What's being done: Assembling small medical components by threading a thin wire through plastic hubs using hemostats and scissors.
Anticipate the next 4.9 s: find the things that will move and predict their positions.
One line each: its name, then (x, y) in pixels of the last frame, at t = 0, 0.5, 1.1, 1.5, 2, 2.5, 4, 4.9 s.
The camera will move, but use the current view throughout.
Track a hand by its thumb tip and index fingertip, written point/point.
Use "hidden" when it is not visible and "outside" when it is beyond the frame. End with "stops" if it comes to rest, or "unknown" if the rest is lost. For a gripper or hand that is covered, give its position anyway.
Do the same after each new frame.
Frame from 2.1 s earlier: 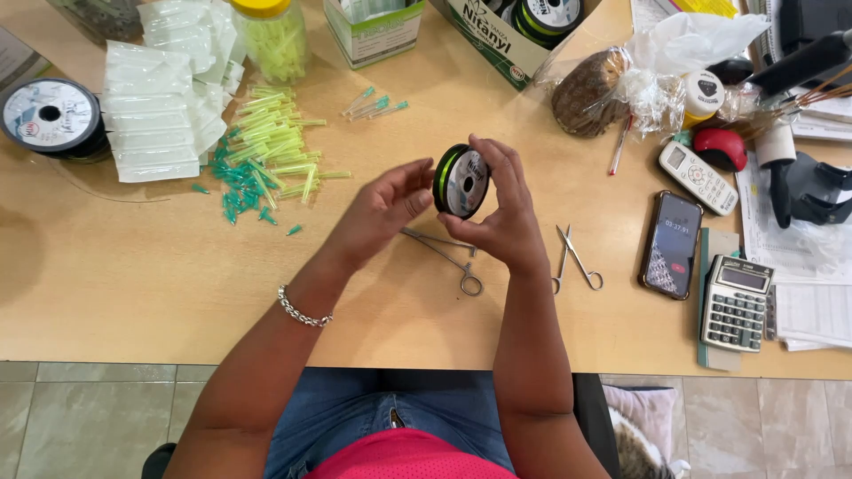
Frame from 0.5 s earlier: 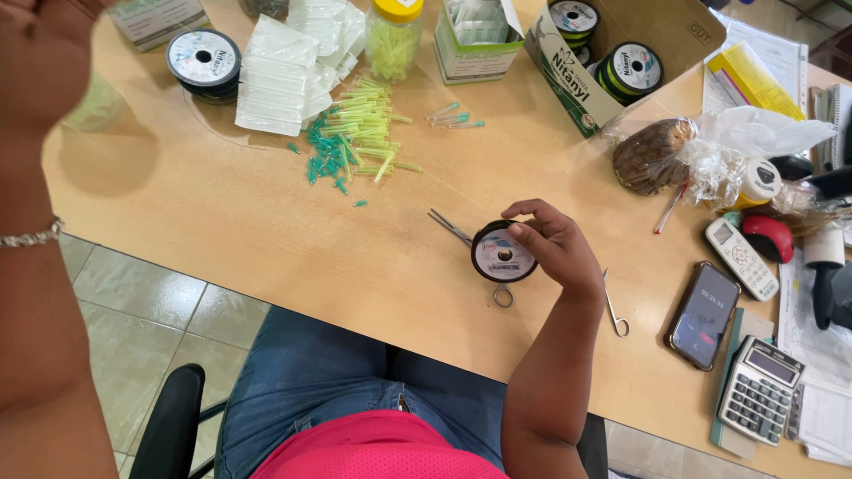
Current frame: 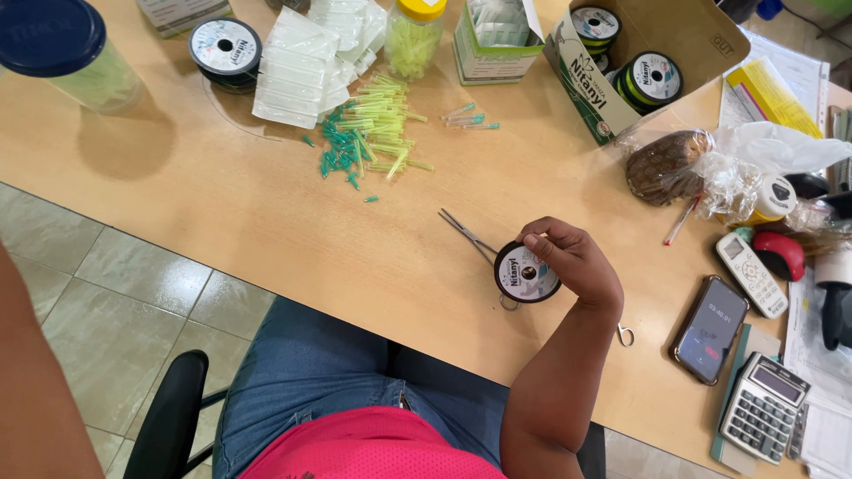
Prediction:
small black spool of green line: (527, 271) (532, 262) (545, 240) (565, 212) (561, 206) stops
small steel scissors: (624, 334) (624, 334) (624, 334) (624, 334) (624, 334) (612, 301) (598, 274) (601, 277)
right hand: (528, 237)/(522, 235) (528, 230)/(523, 229) (539, 222)/(545, 204) (562, 191)/(571, 186) (595, 218)/(617, 207) (599, 327)/(626, 315) (585, 295)/(609, 292) (500, 202)/(506, 189)

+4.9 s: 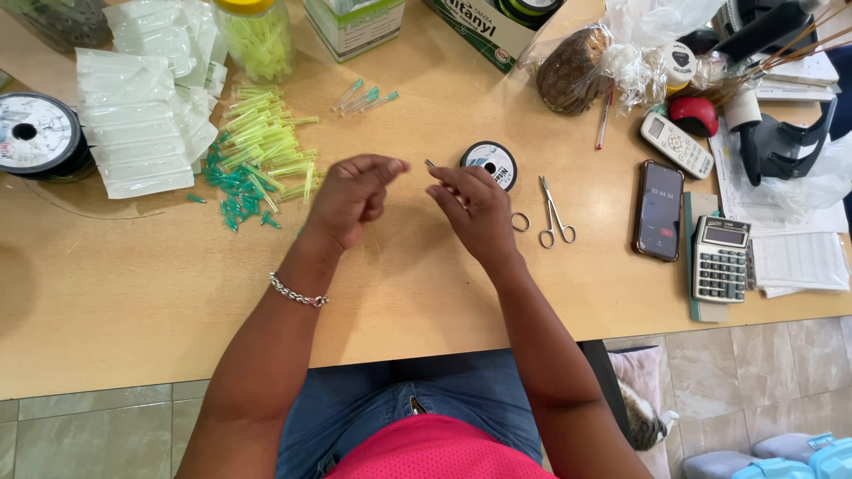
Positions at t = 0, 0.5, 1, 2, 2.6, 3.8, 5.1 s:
needle with teal hub: hidden hidden hidden (447, 154) (420, 162) (385, 139) (385, 141)
thin green nylon line: hidden (416, 168) hidden hidden (426, 161) (412, 202) (417, 182)
left hand: (402, 162)/(403, 164) (417, 166)/(419, 175) (394, 102)/(387, 99) (393, 151)/(390, 149) (418, 164)/(419, 162) (392, 143)/(396, 143) (393, 146)/(397, 145)
right hand: (432, 188)/(432, 173) (427, 168)/(427, 164) (501, 131)/(500, 130) (459, 146)/(457, 143) (431, 161)/(432, 155) (433, 174)/(435, 177) (423, 174)/(426, 164)

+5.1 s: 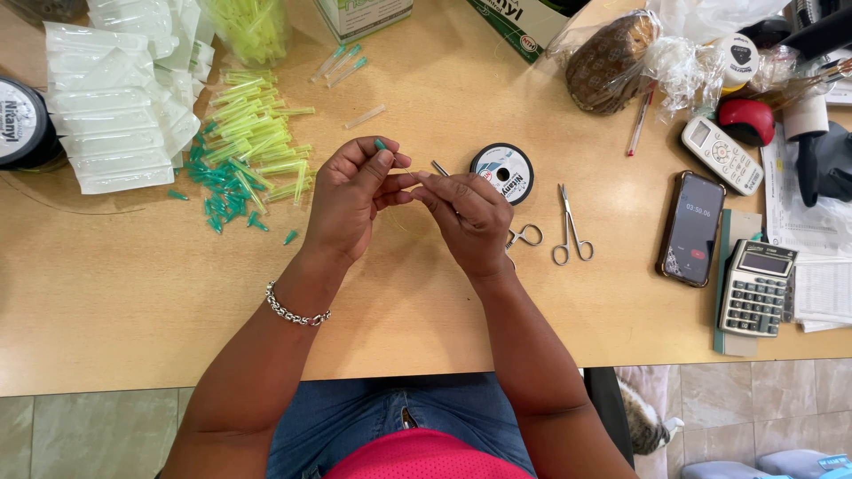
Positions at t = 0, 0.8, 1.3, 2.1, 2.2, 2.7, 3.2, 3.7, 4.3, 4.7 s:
needle with teal hub: (379, 145) (374, 143) (362, 136) (424, 196) stops
thin green nylon line: (413, 194) (406, 190) (401, 200) (410, 233) (411, 237) (417, 257) (420, 245) (422, 257) hidden hidden
left hand: (387, 151)/(393, 150) (382, 148)/(387, 144) (370, 143)/(377, 138) (427, 208)/(435, 201) (425, 207)/(434, 199) stops
right hand: (419, 187)/(423, 177) (416, 187)/(442, 170) (415, 188)/(440, 165) (581, 136)/(567, 144) (611, 140)/(604, 146) (427, 184)/(433, 176) (459, 168)/(457, 155) (437, 182)/(440, 173) (443, 174)/(444, 173) (437, 181)/(439, 181)

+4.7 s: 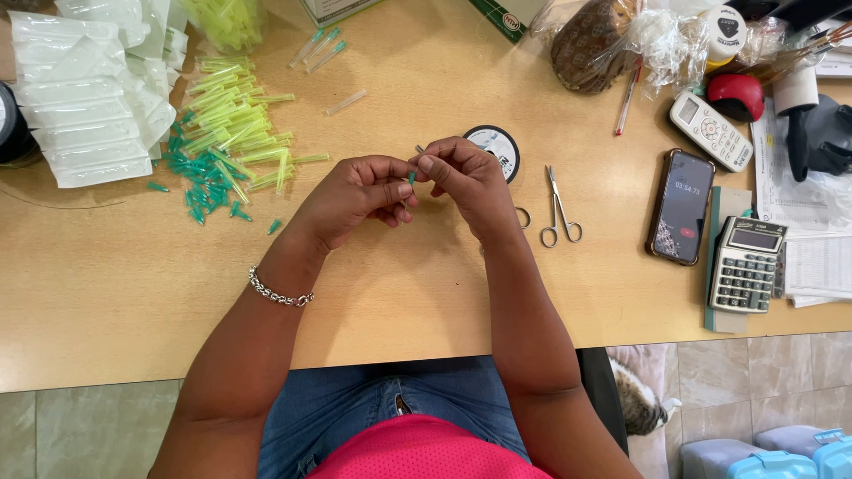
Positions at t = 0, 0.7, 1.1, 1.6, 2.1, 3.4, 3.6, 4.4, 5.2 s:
long steel hemostat: (522, 217) (522, 217) (522, 217) (522, 217) (522, 217) (522, 217) (471, 198) (489, 220) (346, 206)
needle with teal hub: (411, 178) (412, 180) (412, 180) (350, 124) (310, 133) (332, 153) (335, 155) (348, 153) (308, 129)
left hand: (411, 189)/(421, 175) (411, 191)/(422, 177) (413, 193)/(423, 177) (357, 137)/(363, 121) (321, 145)/(317, 131) (334, 159)/(327, 147) (334, 162)/(325, 150) (339, 159)/(332, 149) (300, 136)/(294, 130)
right hand: (421, 161)/(423, 162) (430, 155)/(428, 158) (430, 153)/(429, 157) (409, 179)/(401, 173) (714, 332)/(708, 344) (499, 248)/(508, 231) (501, 249)/(502, 223) (496, 282)/(518, 257) (345, 282)/(361, 269)

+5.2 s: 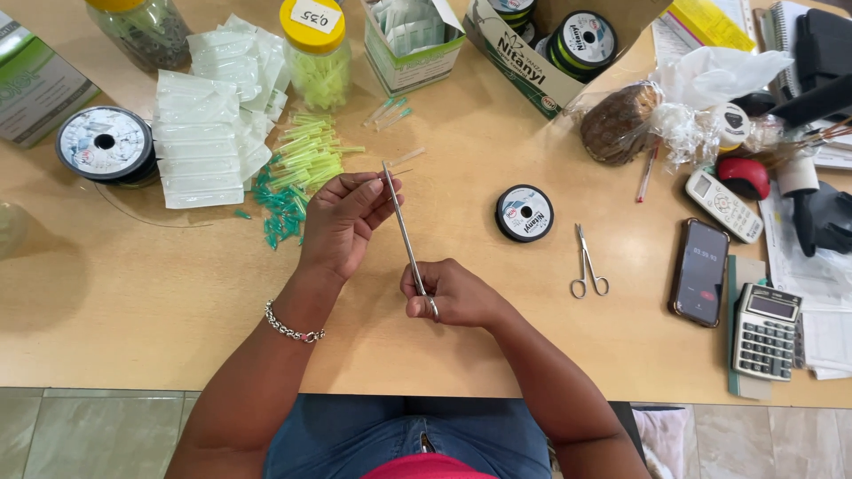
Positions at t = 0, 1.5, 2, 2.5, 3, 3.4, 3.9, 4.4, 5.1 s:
long steel hemostat: (409, 243) (416, 241) (415, 241) (414, 242) (414, 240) (421, 251) (420, 247) (435, 266) (429, 294)
needle with teal hub: (387, 177) (396, 180) (395, 180) (396, 181) (393, 182) (390, 199) (398, 191) (360, 158) (413, 197)
left hand: (381, 181)/(375, 177) (388, 187)/(389, 184) (385, 186)/(387, 183) (388, 187)/(390, 188) (385, 188)/(387, 188) (382, 201)/(386, 203) (389, 199)/(391, 198) (353, 167)/(362, 161) (398, 199)/(413, 199)
right hand: (403, 310)/(412, 302) (405, 301)/(423, 296) (403, 297)/(421, 295) (407, 308)/(425, 298) (409, 302)/(426, 301) (451, 316)/(442, 320) (412, 315)/(431, 303) (449, 330)/(459, 273) (469, 325)/(457, 286)

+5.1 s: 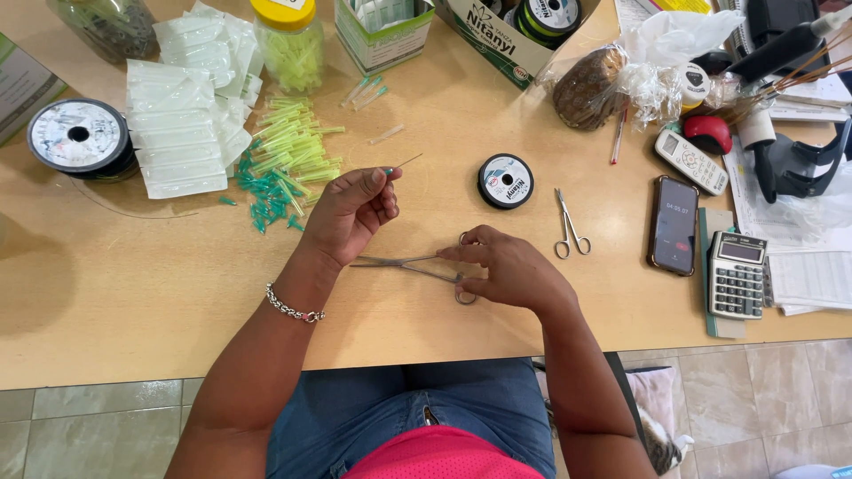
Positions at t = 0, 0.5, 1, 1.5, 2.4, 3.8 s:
needle with teal hub: (395, 168) (410, 190) (411, 191) (147, 145) hidden hidden
thin green nylon line: hidden hidden (443, 183) (552, 152) hidden (439, 205)
left hand: (381, 171)/(395, 171) (402, 187)/(410, 194) (406, 190)/(408, 194) (141, 154)/(142, 151) (433, 217)/(434, 213) (435, 213)/(434, 208)
right hand: (461, 289)/(446, 254) (417, 199)/(421, 185) (496, 166)/(494, 168) (633, 152)/(639, 154) (436, 202)/(443, 201) (446, 186)/(439, 187)

